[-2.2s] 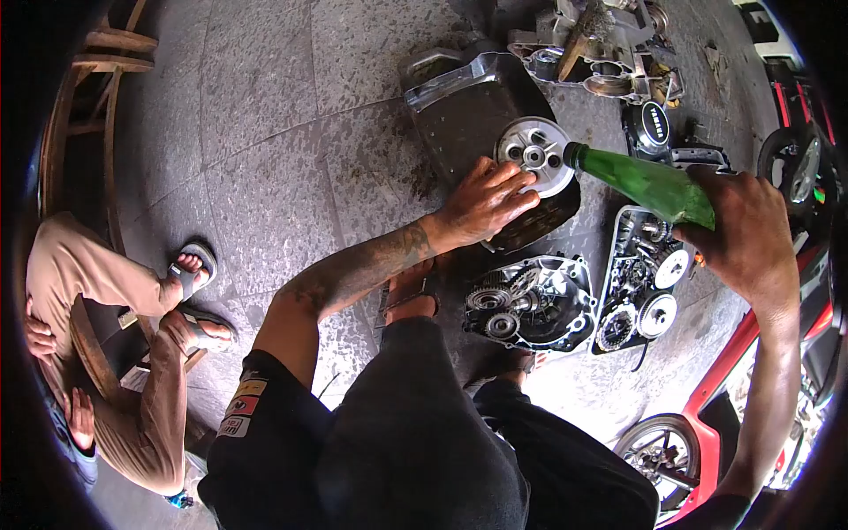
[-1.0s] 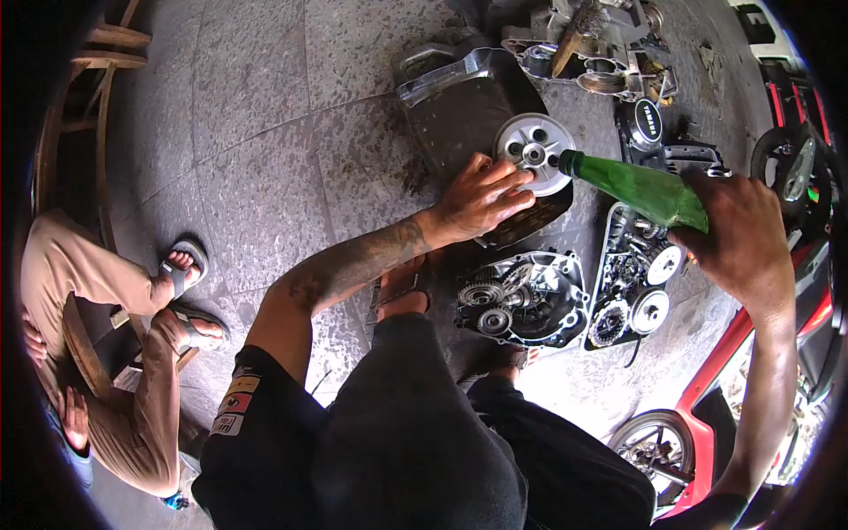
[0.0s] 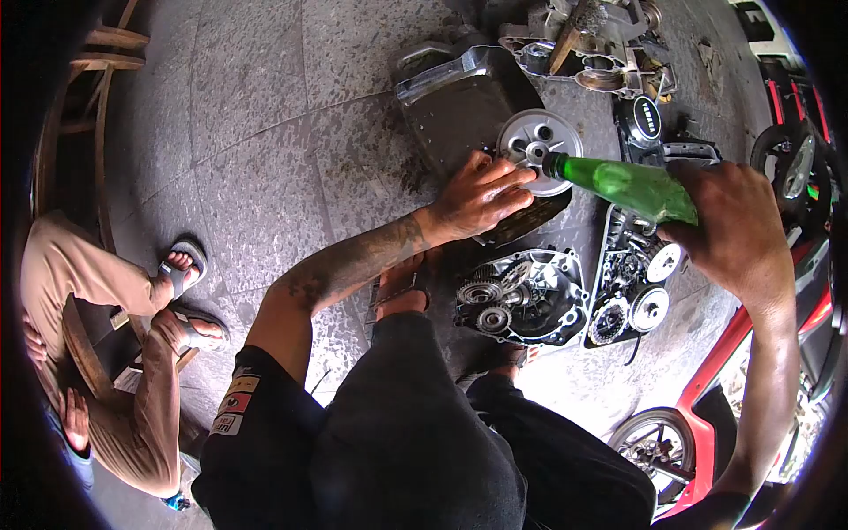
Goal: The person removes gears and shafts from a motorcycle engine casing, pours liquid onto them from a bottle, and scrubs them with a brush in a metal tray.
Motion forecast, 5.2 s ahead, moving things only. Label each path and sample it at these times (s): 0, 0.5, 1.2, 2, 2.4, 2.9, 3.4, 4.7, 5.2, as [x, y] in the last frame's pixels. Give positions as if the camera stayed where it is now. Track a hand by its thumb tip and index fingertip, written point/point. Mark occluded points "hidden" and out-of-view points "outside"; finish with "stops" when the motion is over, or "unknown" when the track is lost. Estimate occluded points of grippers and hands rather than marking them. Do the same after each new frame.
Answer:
green plastic bottle: [632, 188] [641, 205] [642, 192] [663, 198] [646, 208] [621, 214] [616, 215] [638, 218] [671, 367]
round silver clutch plate with holes: [539, 152] [535, 149] [537, 152] [529, 150] [525, 144] [514, 146] [513, 147] [542, 136] [528, 155]
left hand: [521, 206]/[526, 200] [519, 200]/[526, 194] [519, 203]/[526, 197] [520, 197]/[521, 192] [528, 171]/[510, 156] [528, 146]/[504, 130] [530, 147]/[504, 132] [527, 189]/[533, 181] [490, 160]/[478, 133]
right hand: [674, 224]/[687, 182] [684, 241]/[696, 199] [682, 229]/[696, 191] [704, 237]/[713, 199] [689, 252]/[695, 200] [665, 250]/[676, 207] [665, 245]/[675, 208] [659, 271]/[672, 230] [638, 385]/[664, 366]

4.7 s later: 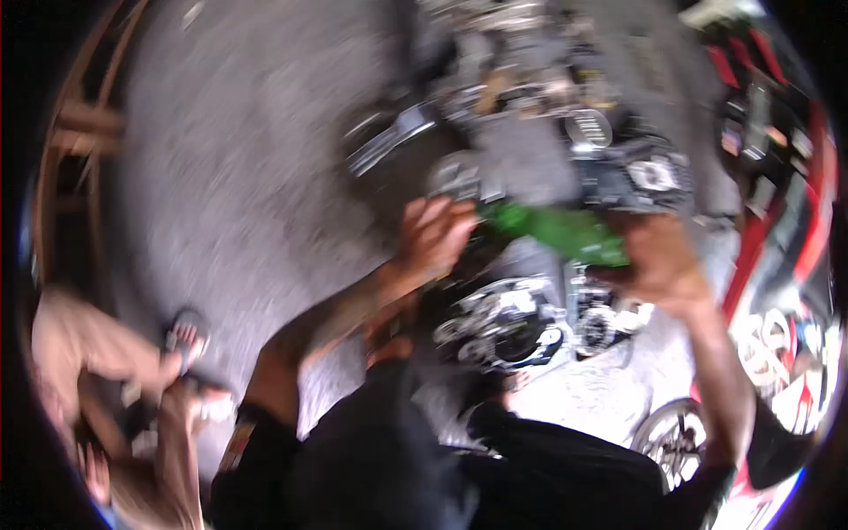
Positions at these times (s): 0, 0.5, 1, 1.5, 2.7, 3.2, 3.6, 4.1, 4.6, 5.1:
green plastic bottle: [563, 231] [727, 432] [669, 464] [670, 449] [677, 433] [663, 434] [681, 458] [662, 438] [630, 413] [586, 411]
round silver clutch plate with holes: [460, 183] [422, 179] [419, 170] [579, 216] [594, 224] [593, 224] [603, 236] stops
left hand: [468, 230]/[469, 223] [435, 211]/[419, 190] [436, 208]/[440, 195] [592, 280]/[602, 278] [595, 258]/[603, 260] [598, 262]/[599, 261] [606, 270]/[616, 271] [557, 286]/[568, 287] [483, 326]/[481, 315] [469, 331]/[480, 308]
right hand: [594, 273]/[600, 232] [619, 383]/[645, 358] [616, 446]/[619, 434] [623, 443]/[624, 431] [627, 437]/[622, 421] [607, 433]/[606, 425] [612, 435]/[619, 423] [603, 400]/[625, 399] [609, 387]/[630, 385] [505, 358]/[518, 360]

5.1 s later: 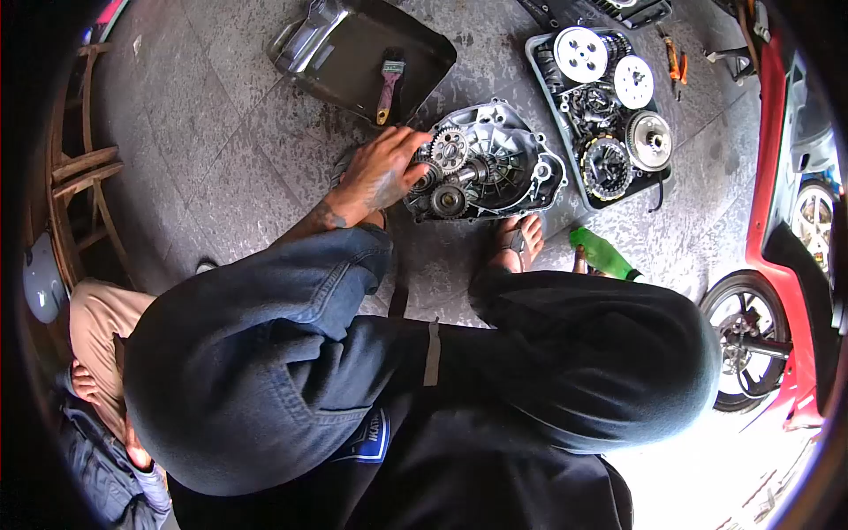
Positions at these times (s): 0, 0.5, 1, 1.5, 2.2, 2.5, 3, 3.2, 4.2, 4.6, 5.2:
green plastic bottle: [603, 254] [608, 257] [566, 221] stops
steel shaft with gear: [468, 175] [468, 175] [468, 175] [468, 175] [485, 174] [476, 165] [319, 70] [308, 56] [335, 60] stops
paintbrush with yellow-tipped handle: [388, 89] [388, 89] [388, 89] [388, 89] [388, 89] [388, 89] [388, 89] [388, 107] [372, 26] [360, 18] [367, 6]
left hand: [425, 168]/[428, 138] [419, 184]/[419, 152] [418, 181]/[416, 154] [418, 181]/[415, 154] [413, 182]/[412, 155] [409, 168]/[409, 139] [300, 48]/[334, 41] [286, 38]/[315, 34] [321, 41]/[344, 41] [319, 27]/[347, 31] [309, 38]/[341, 40]
right hand: [511, 215]/[528, 217] [512, 215]/[529, 214] [512, 215]/[531, 213] [517, 164]/[490, 148] [496, 181]/[495, 147] [495, 174]/[483, 137] [400, 53]/[366, 33] [402, 98]/[382, 86] [368, 22]/[371, 21] [345, 18]/[347, 15] [354, 9]/[360, 6]

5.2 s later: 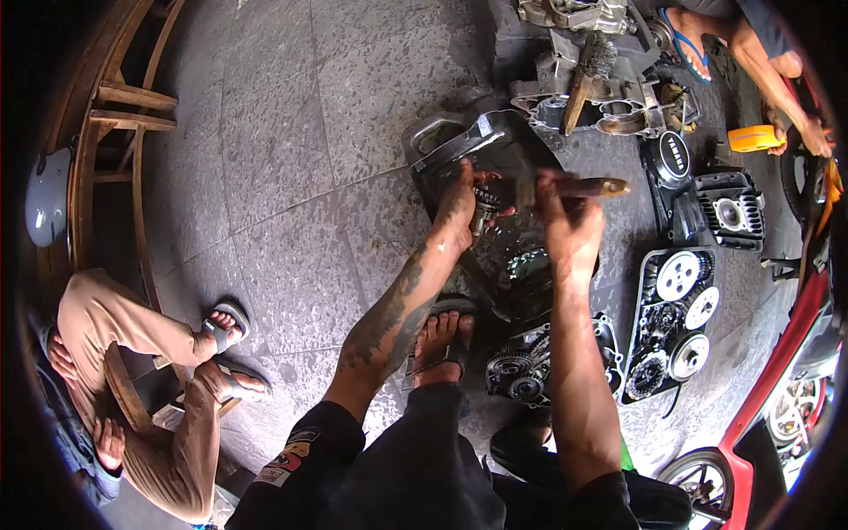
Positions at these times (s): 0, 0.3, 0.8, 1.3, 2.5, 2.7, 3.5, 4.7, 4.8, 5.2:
paintbrush with yellow-tipped handle: [563, 188] [559, 219] [546, 221] [536, 229] [559, 185] [566, 192] [550, 205] [552, 203] [563, 201] [544, 224]
left hand: [465, 156]/[495, 178] [488, 157]/[498, 180] [468, 166]/[493, 178] [484, 156]/[491, 173] [478, 167]/[496, 184] [476, 164]/[491, 182] [457, 162]/[490, 178] [457, 157]/[495, 179] [473, 159]/[496, 184] [442, 156]/[488, 177]
right hand: [549, 182]/[551, 176] [535, 219]/[543, 213] [529, 216]/[524, 203] [519, 224]/[520, 214] [538, 179]/[537, 172] [547, 189]/[551, 184] [532, 201]/[533, 194] [532, 203]/[534, 194] [543, 196]/[545, 187] [529, 225]/[534, 218]

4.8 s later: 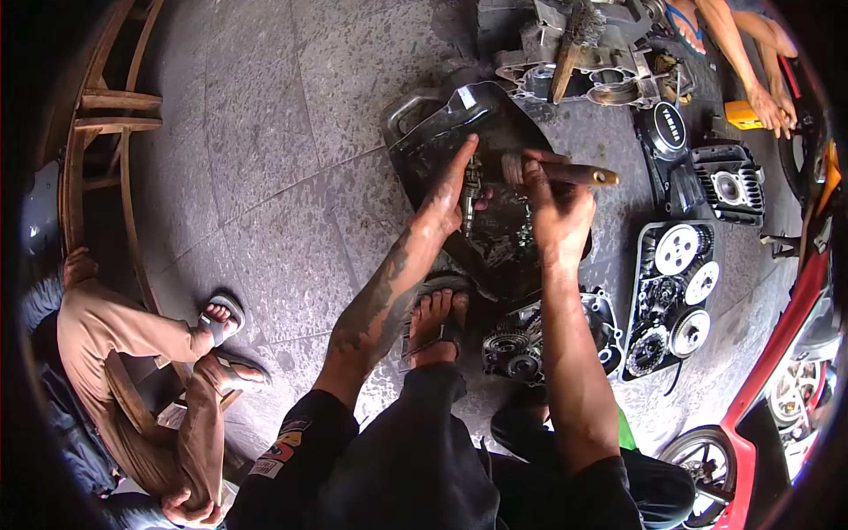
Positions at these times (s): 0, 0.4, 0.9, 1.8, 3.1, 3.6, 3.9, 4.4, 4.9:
paintbrush with yellow-tipped handle: [553, 171] [535, 196] [544, 177] [543, 196] [554, 177] [556, 177] [555, 167] [552, 192] [557, 167]
left hand: [458, 132]/[484, 157] [426, 131]/[475, 150] [446, 133]/[470, 154] [434, 134]/[477, 151] [468, 138]/[477, 146] [454, 134]/[476, 150] [452, 132]/[486, 150] [468, 134]/[480, 157] [457, 135]/[481, 158]
right hand: [531, 166]/[533, 157] [520, 198]/[525, 191] [520, 177]/[523, 171] [523, 199]/[528, 193] [535, 169]/[537, 160] [531, 169]/[533, 160] [540, 161]/[542, 154] [531, 192]/[535, 186] [532, 160]/[531, 152]

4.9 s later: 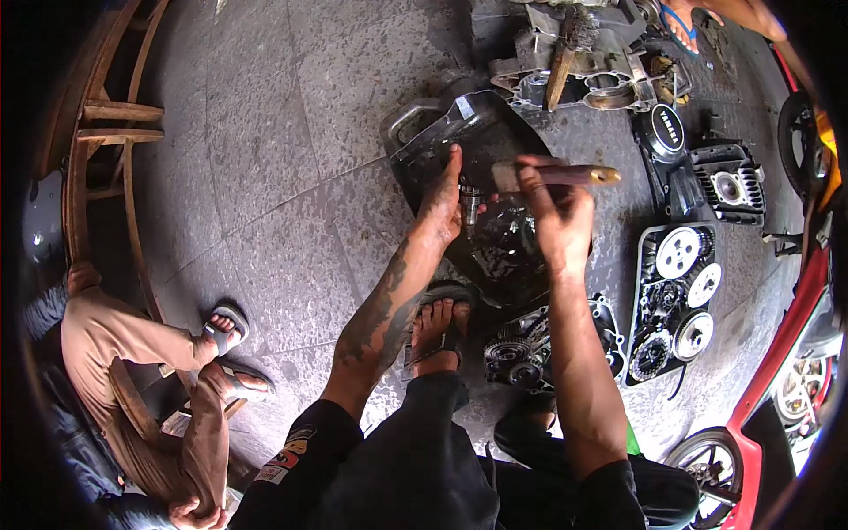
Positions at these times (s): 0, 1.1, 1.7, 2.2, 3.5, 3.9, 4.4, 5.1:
green plastic bottle: [632, 441] [632, 441] [632, 441] [632, 441] [632, 441] [632, 441] [698, 523] [613, 301]
steel shaft with gear: [470, 203] [466, 192] [464, 192] [454, 182] [512, 183] [492, 174] [481, 178] [496, 193]
paintbrush with yellow-tipped handle: [554, 175] [554, 194] [547, 196] [556, 210] [507, 278] stops
left hand: [454, 146]/[479, 167] [451, 156]/[475, 165] [441, 147]/[479, 161] [436, 144]/[456, 155] [517, 132]/[514, 138] [483, 123]/[487, 138] [456, 145]/[484, 147] [465, 159]/[492, 156]
right hand: [527, 169]/[527, 160] [531, 186]/[533, 181] [530, 189]/[530, 182] [528, 207]/[531, 200] [580, 403]/[591, 399] [555, 370]/[566, 370] [567, 375]/[584, 373] [649, 343]/[671, 301]

